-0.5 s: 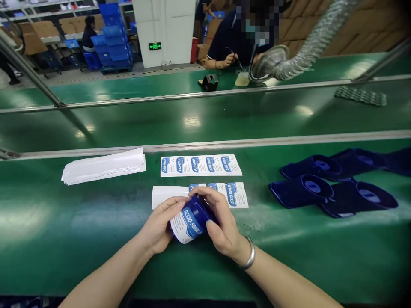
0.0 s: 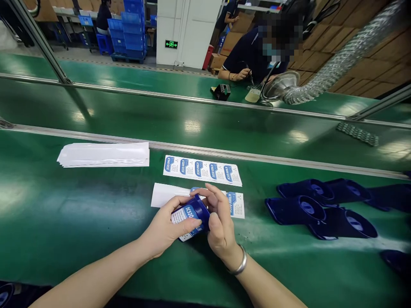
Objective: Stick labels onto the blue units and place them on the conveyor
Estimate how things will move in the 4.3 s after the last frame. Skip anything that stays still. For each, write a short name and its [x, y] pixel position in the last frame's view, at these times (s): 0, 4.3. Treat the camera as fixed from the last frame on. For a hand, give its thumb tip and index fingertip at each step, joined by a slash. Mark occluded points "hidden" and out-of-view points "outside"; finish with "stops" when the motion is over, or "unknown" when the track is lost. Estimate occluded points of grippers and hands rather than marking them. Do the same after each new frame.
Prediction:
left hand: [201, 220]/[197, 201] [158, 226]/[159, 192]
right hand: [212, 213]/[208, 187] [196, 193]/[198, 186]

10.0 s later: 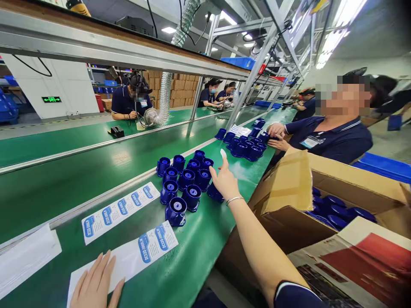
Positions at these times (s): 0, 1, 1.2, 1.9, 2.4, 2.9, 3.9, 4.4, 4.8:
blue plastic unit: [215, 192] [174, 213] [176, 215] [134, 249] [110, 266] [112, 260] [120, 260] stops
blue and white label: [223, 155] [163, 181] [170, 182] [145, 243] [139, 234] [140, 239] [136, 253] stops
label backing strip: [125, 261] [95, 275] stops
left hand: [117, 283]/[114, 257] [100, 286]/[94, 274] [96, 285]/[88, 273] [130, 238]/[149, 240] [99, 265]/[115, 250] [106, 262]/[114, 247] [118, 260]/[119, 244] stops
right hand: [211, 166]/[226, 155] [167, 211]/[172, 189] [171, 210]/[177, 188] [147, 264]/[143, 251] [139, 228]/[142, 225] [136, 240]/[140, 237] [128, 260]/[139, 253] stops

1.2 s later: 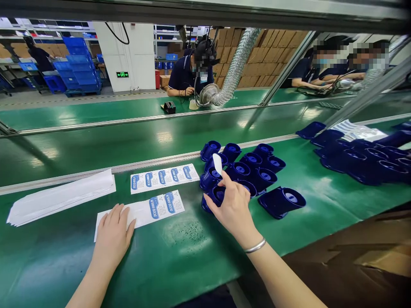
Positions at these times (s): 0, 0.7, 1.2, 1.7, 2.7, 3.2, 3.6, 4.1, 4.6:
blue plastic unit: [215, 198] [168, 209] [145, 212] [147, 209] [154, 212] stops
blue and white label: [217, 163] [181, 208] [173, 199] [173, 203] [168, 213] stops
left hand: [133, 219]/[129, 209] [165, 199]/[182, 208] [139, 207]/[151, 203] [143, 207]/[150, 200] [152, 211]/[154, 200] [152, 211]/[154, 200] [152, 211]/[155, 200] [153, 212]/[154, 201] [160, 220]/[156, 203]
right hand: [209, 191]/[224, 171] [177, 226]/[181, 214] [175, 194]/[178, 193] [170, 202]/[174, 202] [161, 215]/[170, 214] stops

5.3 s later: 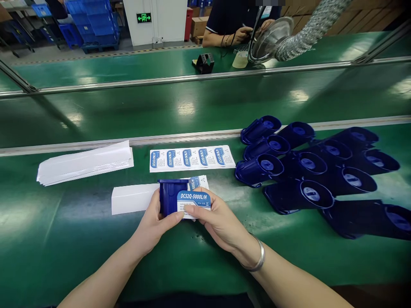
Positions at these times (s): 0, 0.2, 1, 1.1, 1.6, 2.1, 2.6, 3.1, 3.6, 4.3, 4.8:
blue plastic unit: [174, 198] [173, 197] [173, 196] [172, 196] [171, 196] [175, 202] [175, 200] [185, 210] [188, 213] [189, 214] [185, 224]
blue and white label: [194, 204] [193, 204] [193, 201] [193, 201] [187, 205] [186, 209] [177, 205] [182, 214] [184, 216] [185, 217] [178, 230]
left hand: [182, 210]/[175, 185] [180, 205]/[174, 184] [184, 208]/[172, 180] [187, 214]/[171, 179] [177, 207]/[169, 181] [174, 211]/[172, 188] [167, 201]/[176, 189] [173, 195]/[201, 211] [177, 198]/[194, 204] [194, 244]/[193, 196] [179, 201]/[187, 202]
right hand: [186, 206]/[192, 203] [186, 206]/[190, 203] [191, 201]/[187, 194] [195, 199]/[190, 194] [202, 197]/[211, 207] [207, 194]/[215, 215] [201, 187]/[201, 187] [205, 190]/[187, 176] [202, 197]/[189, 180] [199, 194]/[195, 174] [195, 234]/[190, 189]

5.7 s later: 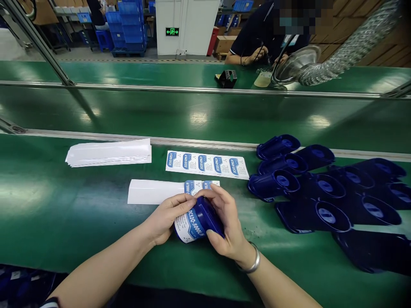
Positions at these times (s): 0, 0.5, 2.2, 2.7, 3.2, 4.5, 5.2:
blue plastic unit: [197, 220] [198, 217] outside [63, 298] hidden hidden hidden
blue plastic unit: [274, 186] [274, 186] hidden hidden hidden [269, 175] [175, 195]
blue and white label: [189, 226] [192, 219] outside hidden hidden hidden hidden
blue and white label: [192, 187] [192, 187] [192, 187] [192, 187] [192, 187] [305, 140] [222, 201]
label backing strip: [173, 191] [173, 191] [173, 191] [173, 191] [165, 202] [178, 191] [168, 192]
left hand: [196, 198]/[199, 204] [206, 216]/[203, 205] outside [65, 299]/[59, 292] [46, 306]/outside [191, 209]/[189, 180] [176, 183]/[183, 186]
right hand: [210, 228]/[213, 185] [207, 210]/[206, 180] unknown

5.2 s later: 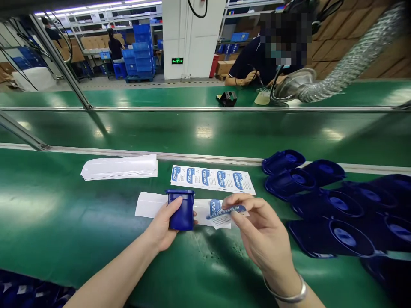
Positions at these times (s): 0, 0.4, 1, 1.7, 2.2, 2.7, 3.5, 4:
blue plastic unit: [180, 210] [187, 213] [191, 211] stops
blue and white label: [225, 215] [223, 211] [217, 220] [214, 222] stops
left hand: [181, 197]/[188, 200] [183, 201]/[193, 201] [194, 210]/[190, 192] [193, 210]/[189, 192] [193, 210]/[190, 193] [192, 211]/[188, 192] [201, 220]/[194, 195] [200, 219]/[192, 194]
right hand: [232, 211]/[238, 212] [220, 210]/[222, 198] [212, 221]/[215, 204] [207, 222]/[212, 219] [207, 220]/[209, 218] [207, 221]/[210, 218] [208, 220]/[209, 216] [208, 220]/[208, 214]

